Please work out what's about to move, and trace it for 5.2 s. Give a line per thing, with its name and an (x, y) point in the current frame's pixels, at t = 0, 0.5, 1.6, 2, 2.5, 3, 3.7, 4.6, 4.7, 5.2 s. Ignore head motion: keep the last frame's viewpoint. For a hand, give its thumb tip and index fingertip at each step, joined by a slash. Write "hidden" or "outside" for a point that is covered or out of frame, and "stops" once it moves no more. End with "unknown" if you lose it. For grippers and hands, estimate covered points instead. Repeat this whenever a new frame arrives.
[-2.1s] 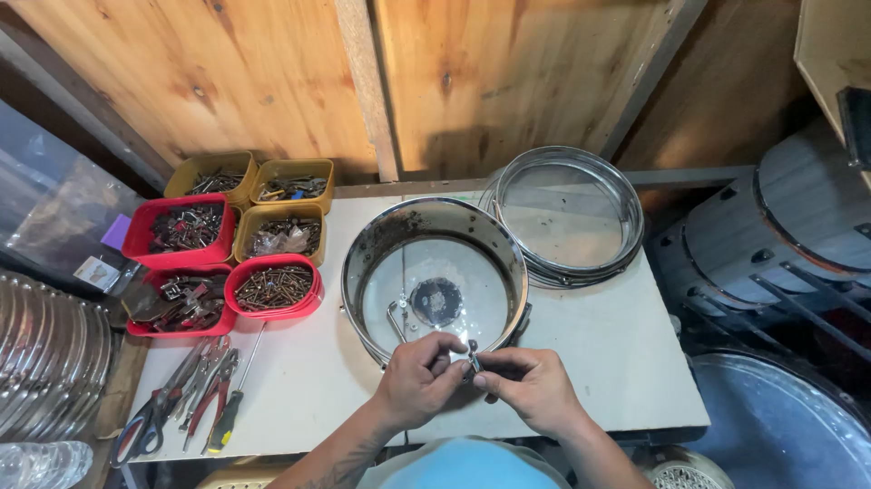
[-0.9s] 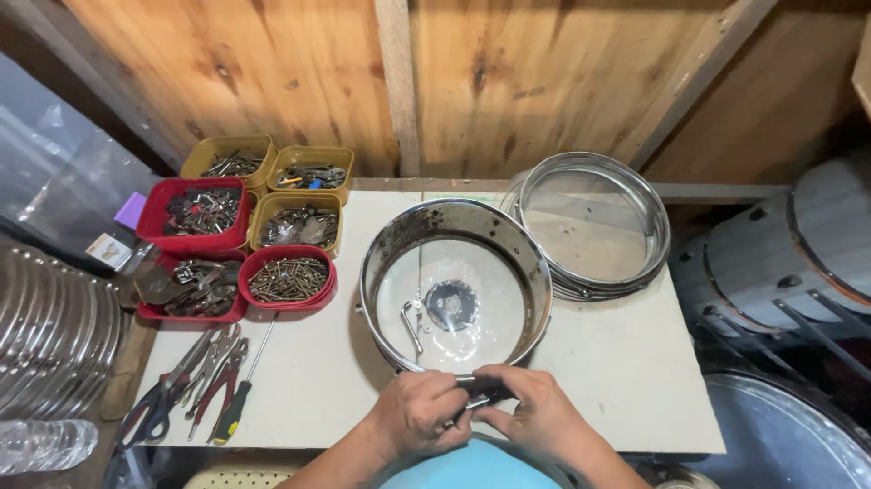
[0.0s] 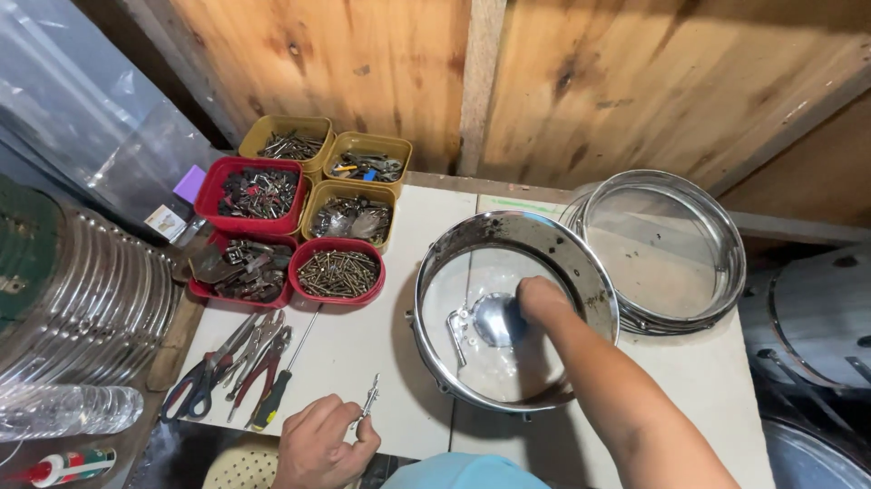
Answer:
small chrome drum lug with screw: (367, 405) (396, 394) (410, 383) (452, 372) (470, 370) (471, 360) (469, 360) (432, 368) (431, 370) (455, 383)
left hand: (360, 415)/(358, 417) (388, 405)/(385, 407) (401, 389)/(399, 393) (444, 379)/(439, 381) (464, 376)/(461, 377) (464, 368)/(461, 367) (462, 366)/(462, 363) (425, 377)/(423, 373) (422, 379)/(422, 373) (447, 389)/(444, 390)
right hand: (530, 308)/(526, 301) (519, 323)/(528, 314) (533, 300)/(526, 296) (547, 314)/(534, 306) (536, 292)/(531, 289) (540, 295)/(528, 294) (512, 300)/(496, 301) (473, 311)/(472, 314) (475, 293)/(478, 302) (521, 298)/(521, 290)

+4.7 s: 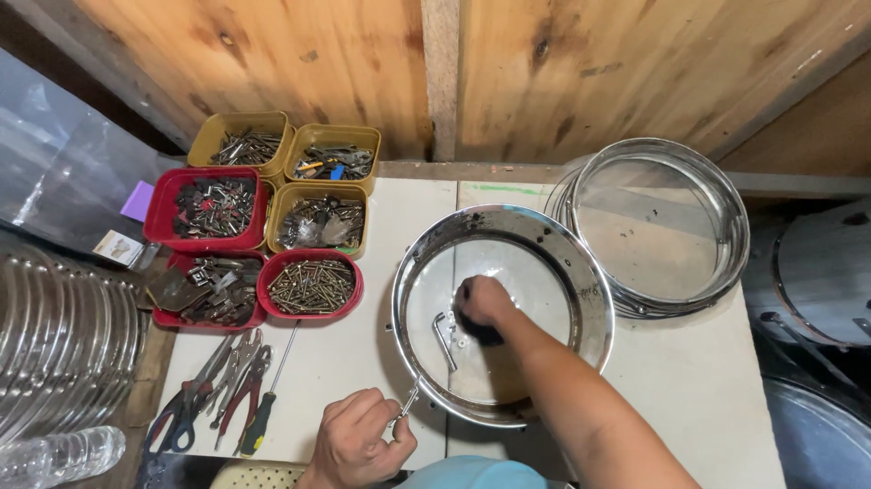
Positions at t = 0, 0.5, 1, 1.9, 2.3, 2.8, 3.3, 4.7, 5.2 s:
small chrome drum lug with screw: (407, 405) (433, 419) (481, 459) (521, 477) (535, 482) outside outside outside outside
left hand: (398, 416)/(397, 411) (425, 427)/(421, 430) (474, 466)/(465, 472) outside/(527, 482) outside/(541, 484) outside outside outside (459, 444)/(487, 450)
right hand: (460, 293)/(464, 301) (508, 299)/(507, 289) (508, 411)/(504, 405) (537, 476)/(532, 472) (551, 486)/(548, 477) (550, 479)/(545, 469) (551, 484)/(538, 471) outside outside

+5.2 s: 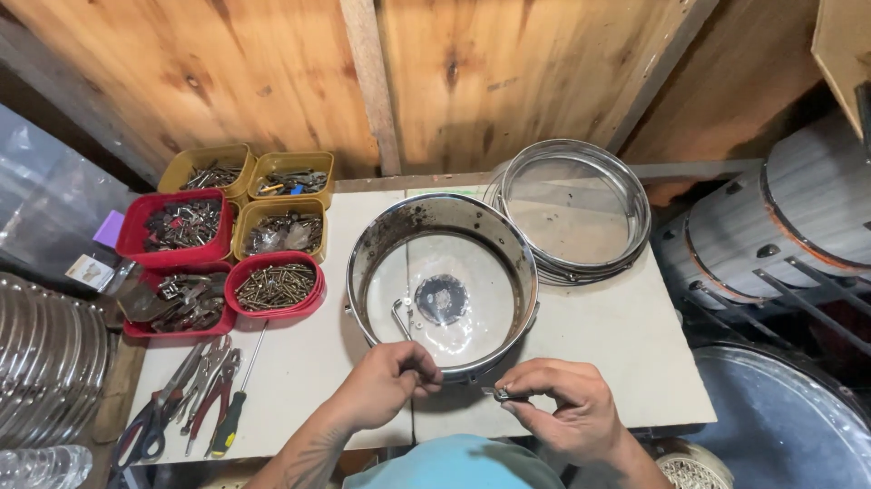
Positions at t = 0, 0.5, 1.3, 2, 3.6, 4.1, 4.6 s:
small chrome drum lug with screw: (506, 394) (538, 380) (580, 391) (564, 389) hidden hidden (450, 306)
red square tub of screws and black and red washers: (176, 227) (176, 227) (176, 227) (176, 227) (176, 224) (161, 212) (168, 213)
left hand: (409, 376)/(433, 376) (414, 360)/(420, 345) (406, 360)/(411, 358) (390, 361)/(395, 358) (138, 221)/(144, 223) (124, 208)/(126, 221) (125, 226)/(126, 233)
right hand: (505, 400)/(509, 393) (529, 389)/(529, 376) (574, 402)/(577, 387) (556, 398)/(559, 386) unknown

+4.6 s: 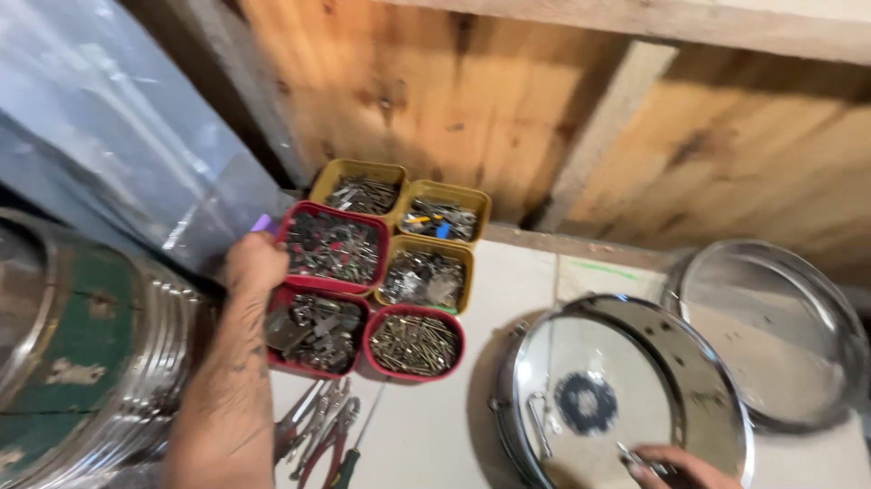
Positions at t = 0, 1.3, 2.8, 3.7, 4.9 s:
small chrome drum lug with screw: (642, 463) outside outside stops
red square tub of screws and black and red washers: (331, 247) outside (590, 488) (595, 488) (587, 487)
left hand: (280, 246)/(276, 250) (491, 450)/(483, 449) outside (491, 487)/outside (510, 479)/(493, 481)
right hand: (631, 463)/(636, 449) outside outside stops

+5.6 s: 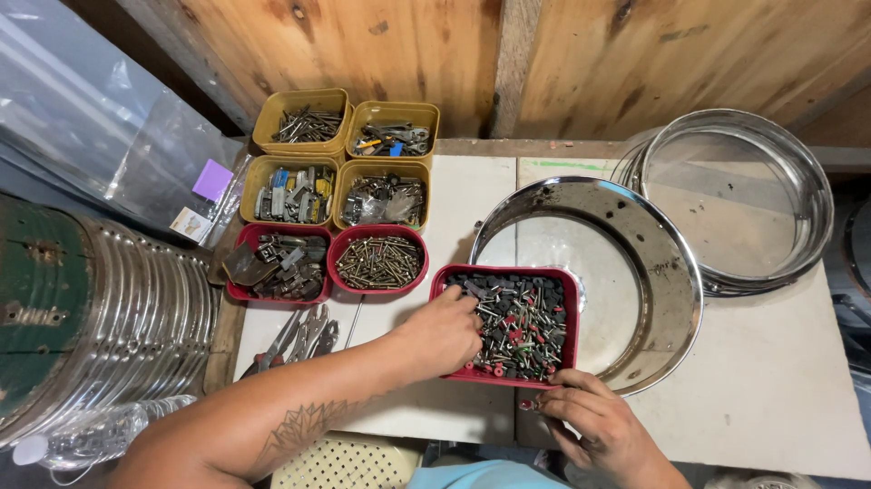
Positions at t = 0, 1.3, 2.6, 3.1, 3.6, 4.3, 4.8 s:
small chrome drum lug with screw: (536, 406) (532, 405) (522, 417) (501, 422) (519, 415) (610, 400) (615, 345)
red square tub of screws and black and red washers: (505, 325) (505, 327) (502, 330) (487, 320) (445, 299) (273, 182) (282, 186)
left hand: (466, 354)/(451, 358) (469, 359)/(453, 356) (373, 336)/(378, 325) (469, 377)/(449, 397) (424, 335)/(416, 346) (286, 199)/(294, 215) (425, 286)/(426, 264)
right hand: (542, 422)/(541, 408) (537, 420)/(537, 406) (528, 433)/(527, 418) (511, 442)/(508, 425) (521, 425)/(518, 406) (603, 406)/(605, 391) (610, 352)/(614, 341)

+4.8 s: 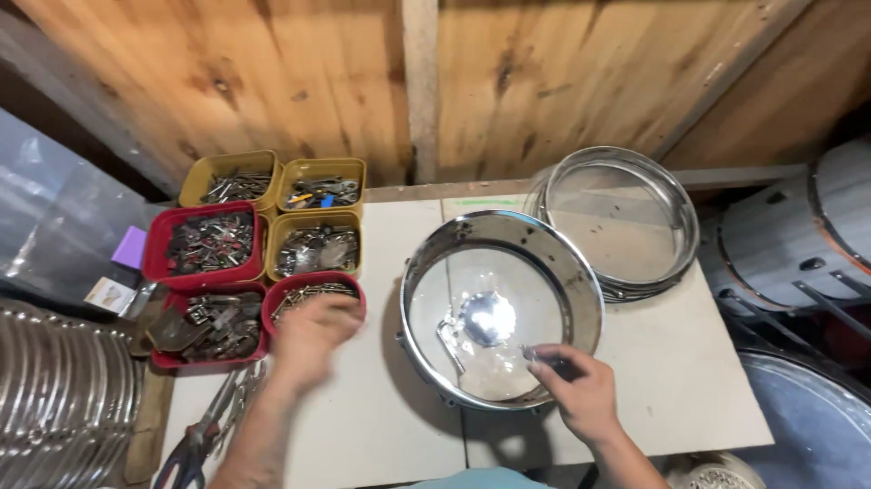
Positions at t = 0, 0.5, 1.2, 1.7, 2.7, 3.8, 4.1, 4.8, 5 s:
small chrome drum lug with screw: (536, 357) (551, 354) (558, 366) (560, 369) (542, 395) (521, 366) (515, 373) (530, 381) (532, 384)
left hand: (359, 326)/(358, 306) (557, 371)/(547, 362) (545, 364)/(530, 345) (541, 366)/(538, 367) (550, 394)/(541, 370) (508, 358)/(501, 336) (509, 359)/(506, 341) (532, 383)/(535, 362) (534, 385)/(535, 364)
right hand: (532, 364)/(536, 354) (550, 359)/(551, 349) (541, 368)/(544, 356) (539, 366)/(546, 360) (547, 397)/(541, 381) (539, 388)/(541, 371) (543, 393)/(545, 378) (538, 404)/(536, 379) (537, 402)/(532, 376)

